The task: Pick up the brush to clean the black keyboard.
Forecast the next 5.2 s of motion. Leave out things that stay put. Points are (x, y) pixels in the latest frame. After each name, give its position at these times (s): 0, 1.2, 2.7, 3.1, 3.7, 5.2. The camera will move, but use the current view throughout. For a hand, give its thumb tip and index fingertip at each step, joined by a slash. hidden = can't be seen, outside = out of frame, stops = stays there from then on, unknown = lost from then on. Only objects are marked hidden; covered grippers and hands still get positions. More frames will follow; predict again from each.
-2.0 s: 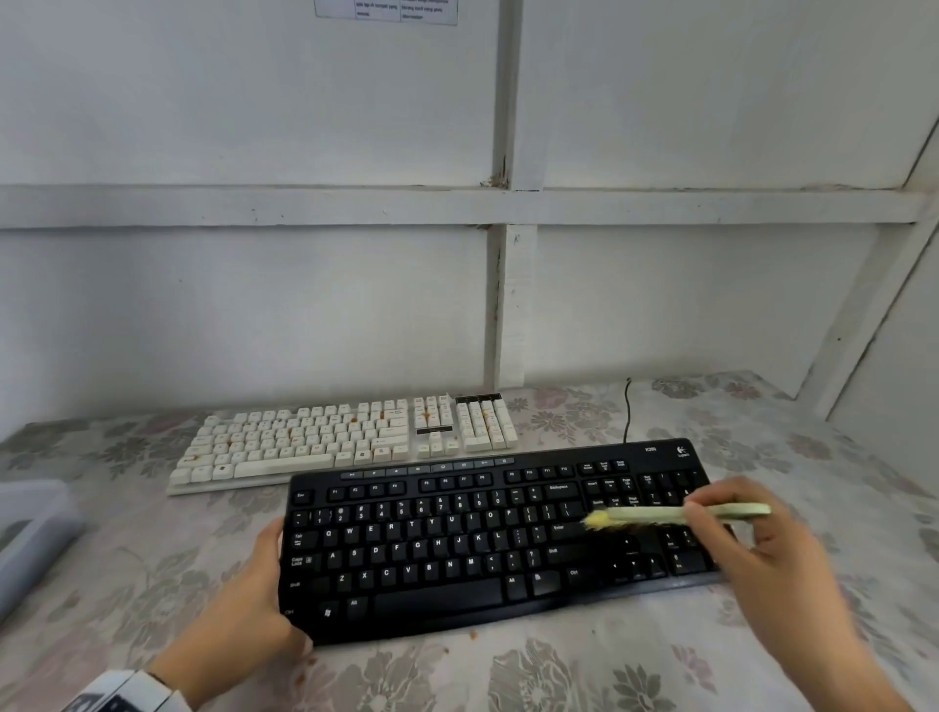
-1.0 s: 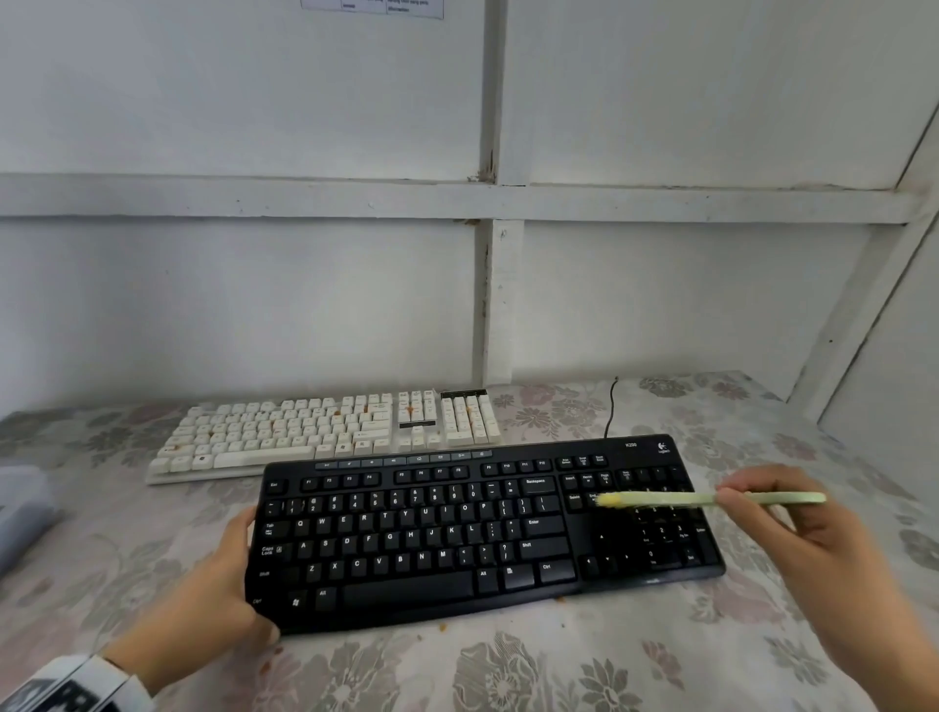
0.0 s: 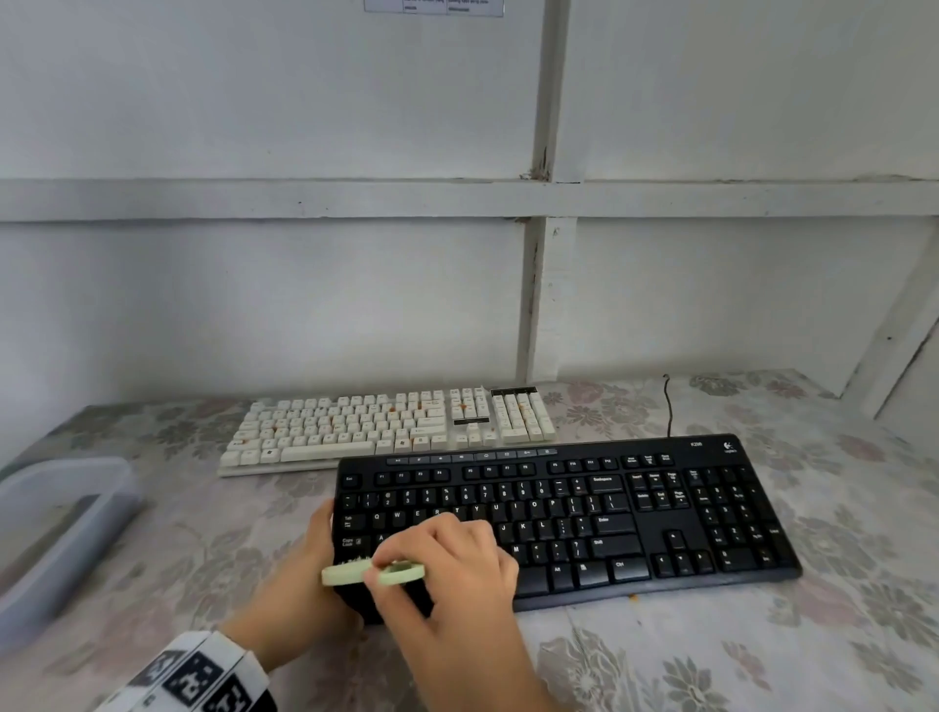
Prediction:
black keyboard: (560, 524) (556, 519) (551, 527) stops
green brush with yellow bristles: (362, 571) (468, 549) (674, 530) (730, 523) (796, 519) (357, 596)
left hand: (380, 593)/(357, 492) (366, 607)/(360, 493) (356, 612)/(363, 498) (358, 614)/(364, 500) (358, 624)/(358, 498) (383, 575)/(359, 479)
right hand: (358, 587)/(367, 567) (478, 564)/(478, 548) (705, 533)/(704, 521) (759, 519)/(765, 510) (888, 537)/(844, 510) (362, 609)/(372, 593)

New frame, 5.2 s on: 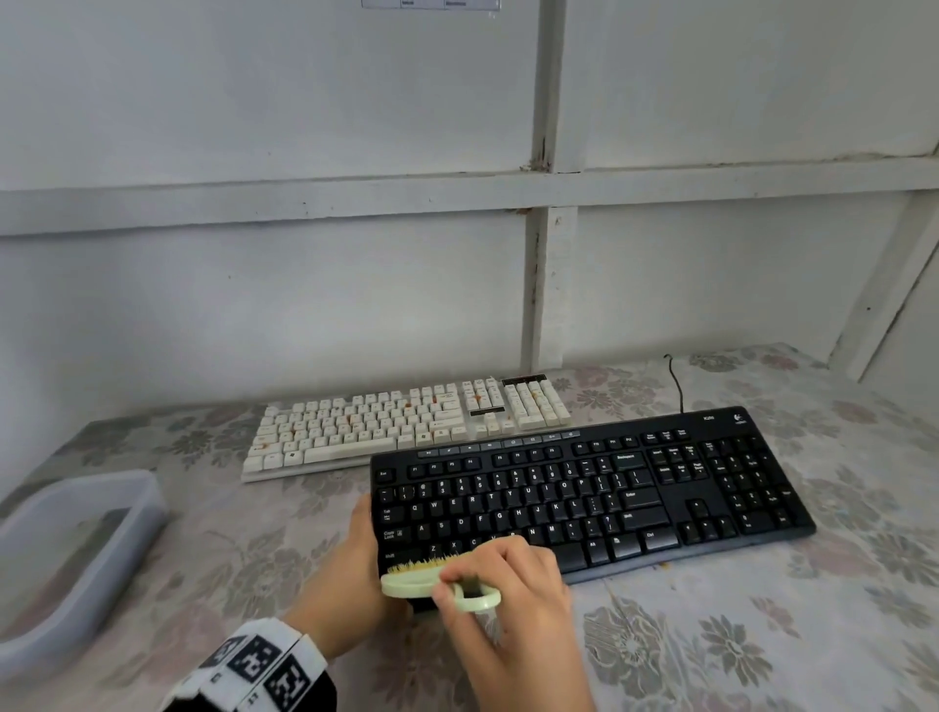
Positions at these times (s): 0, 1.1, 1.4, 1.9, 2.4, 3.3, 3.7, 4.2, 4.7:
green brush with yellow bristles: (423, 581) (538, 553) (575, 550) (673, 528) (764, 514) (823, 506) (690, 526) (467, 610) (491, 613)
left hand: (430, 562)/(395, 473) (409, 603)/(393, 480) (408, 607)/(392, 483) (411, 605)/(398, 483) (410, 610)/(401, 487) (424, 601)/(404, 483) (405, 608)/(402, 482) (415, 594)/(407, 487) (399, 607)/(408, 488)
right hand: (429, 593)/(437, 577) (564, 571)/(555, 555) (590, 559)/(593, 552) (692, 536)/(702, 527) (784, 521)/(801, 516) (861, 486)/(871, 497) (697, 537)/(714, 526) (455, 645)/(469, 627) (487, 649)/(501, 628)

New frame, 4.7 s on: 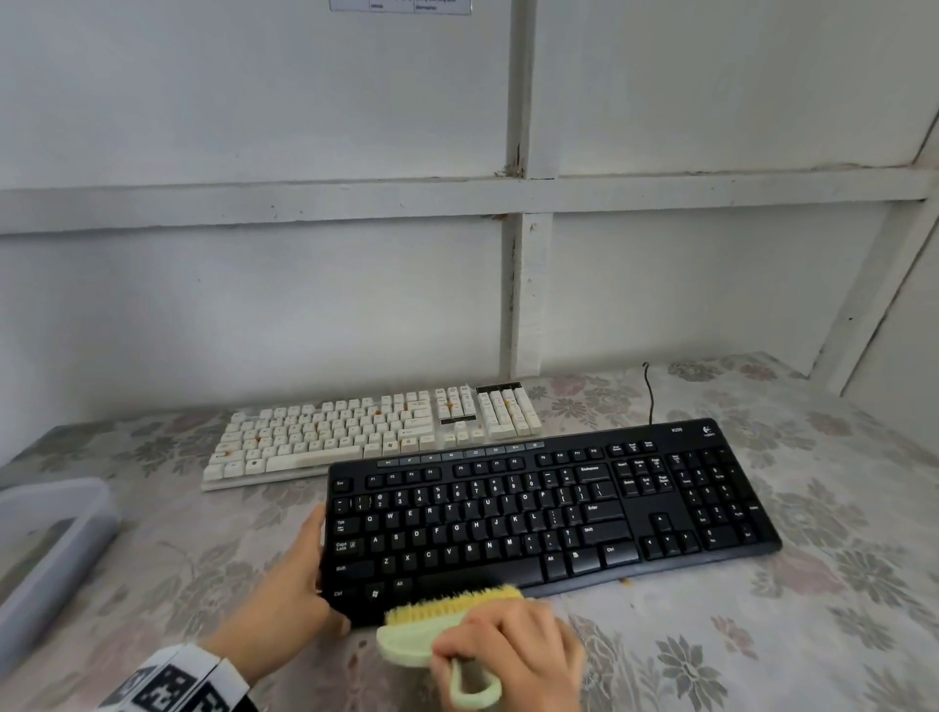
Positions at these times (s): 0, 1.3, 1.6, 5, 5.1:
black keyboard: (543, 518) (540, 522) (539, 521) (542, 562) (546, 561)
green brush with yellow bristles: (428, 634) (687, 568) (733, 554) hidden (783, 535)
left hand: (345, 624)/(360, 500) (338, 630)/(353, 497) (359, 623)/(357, 494) (349, 675)/(349, 573) (353, 676)/(349, 577)
right hand: (422, 673)/(437, 650) (719, 583)/(722, 576) (756, 553)/(775, 552) unknown

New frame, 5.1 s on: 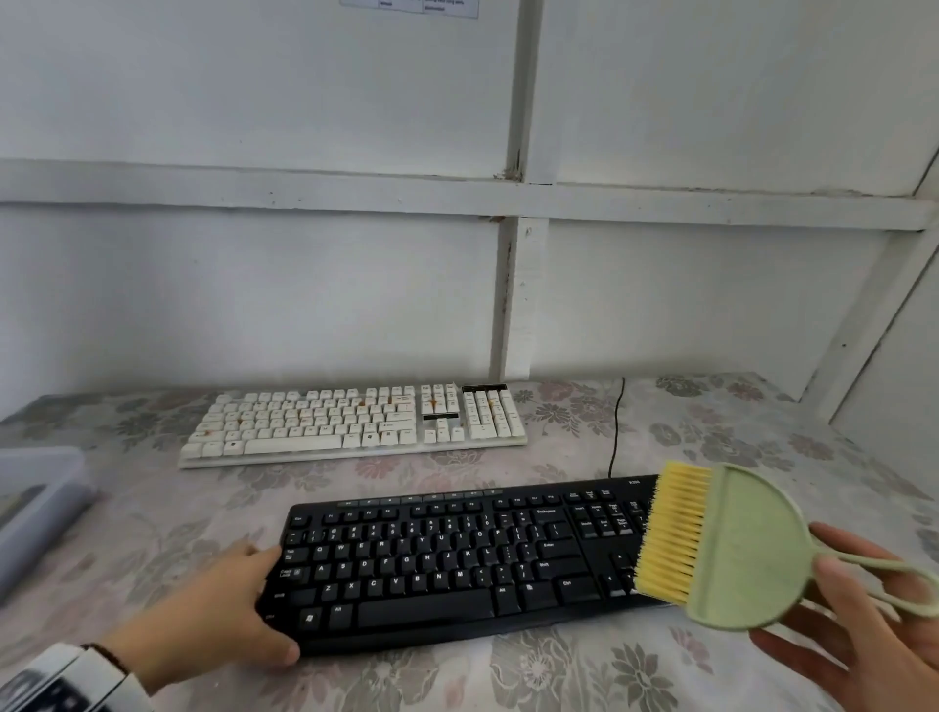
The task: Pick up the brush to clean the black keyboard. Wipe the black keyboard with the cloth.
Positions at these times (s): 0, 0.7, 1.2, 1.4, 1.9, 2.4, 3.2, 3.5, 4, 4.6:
black keyboard: (511, 561) (482, 544) stops
green brush with yellow bristles: (737, 546) (286, 513) outside outside outside outside outside outside outside outside
gray folded cloth: (18, 506) (18, 506) (18, 506) (18, 506) (18, 506) outside (37, 461) (205, 437) (389, 549) (396, 586)
left hand: (302, 659)/(312, 562) outside/(64, 503) outside outside outside outside outside outside (5, 488)/(21, 431) (305, 562)/(302, 475)
right hand: (822, 572)/(796, 544) (262, 525)/(311, 473) outside outside outside (27, 498)/(54, 498) (66, 390)/(69, 377) (214, 370)/(204, 370) (387, 473)/(365, 477) (349, 540)/(383, 489)

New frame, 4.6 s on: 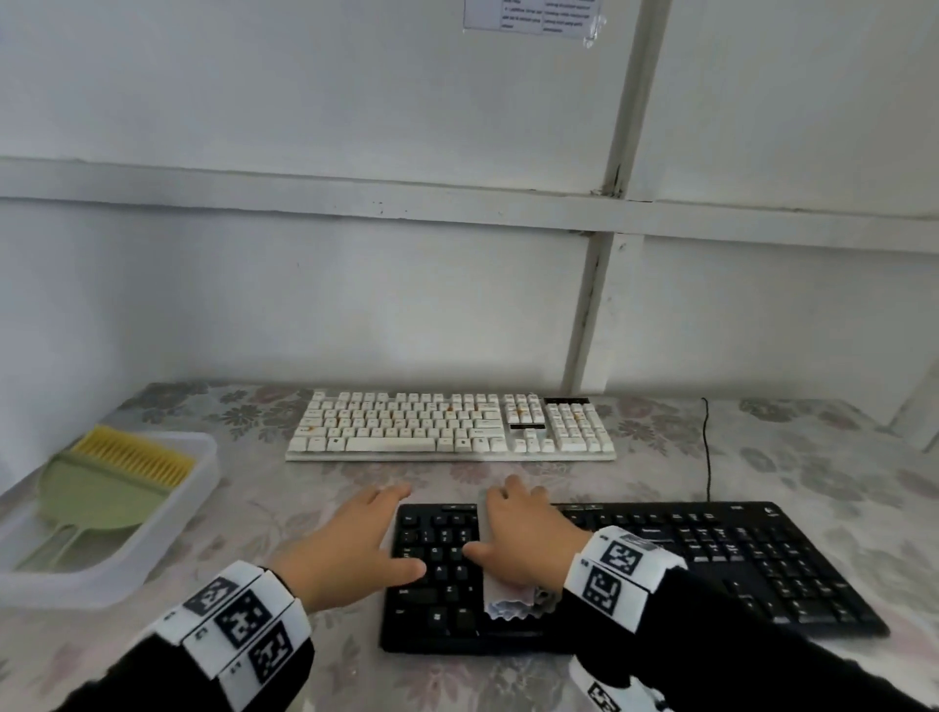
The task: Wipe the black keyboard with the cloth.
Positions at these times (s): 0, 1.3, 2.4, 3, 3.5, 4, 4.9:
gray folded cloth: (511, 593) (493, 530) (734, 504) (744, 485) (466, 520) (662, 517) (501, 524)
left hand: (434, 561)/(419, 476) (449, 647)/(442, 516) (454, 671)/(424, 510) (425, 641)/(419, 513) (421, 645)/(434, 522) stops
right hand: (465, 543)/(488, 495) (451, 494)/(476, 513) (722, 483)/(721, 496) (727, 468)/(758, 485) (451, 493)/(436, 496) (634, 496)/(632, 508) (451, 491)/(463, 505)

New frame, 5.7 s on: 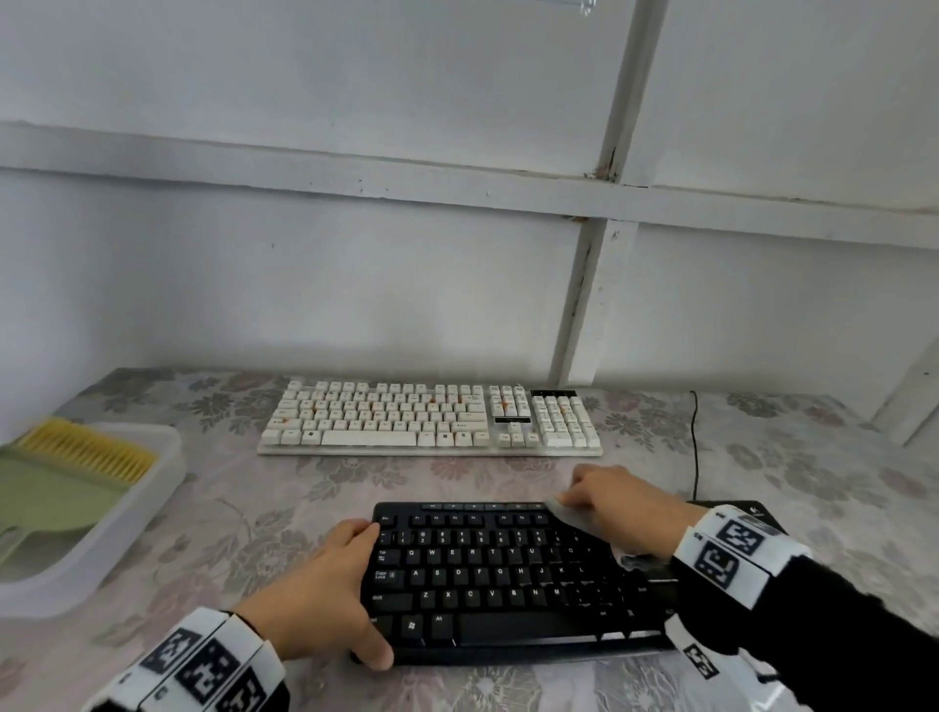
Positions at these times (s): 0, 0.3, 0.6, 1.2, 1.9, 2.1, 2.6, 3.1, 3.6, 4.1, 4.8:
gray folded cloth: (594, 530) (626, 514) (443, 531) (541, 527) (561, 526) (446, 530) (562, 525) (631, 524) (763, 520) (727, 529) (408, 560)
left hand: (399, 649)/(403, 515) (397, 655)/(411, 538) (388, 643)/(407, 537) (383, 593)/(390, 514) (371, 604)/(383, 518) (370, 600)/(383, 516) (370, 603)/(382, 517) (366, 607)/(381, 521) (369, 602)/(382, 518) (358, 619)/(377, 531) (362, 605)/(389, 536)
right hand: (538, 501)/(563, 518) (596, 494)/(616, 517) (404, 490)/(420, 508) (518, 508)/(521, 524) (521, 493)/(542, 524) (448, 517)/(448, 532) (567, 510)/(556, 523) (637, 512)/(616, 517) (751, 490)/(758, 514) (713, 510)/(711, 520) (411, 523)/(397, 542)

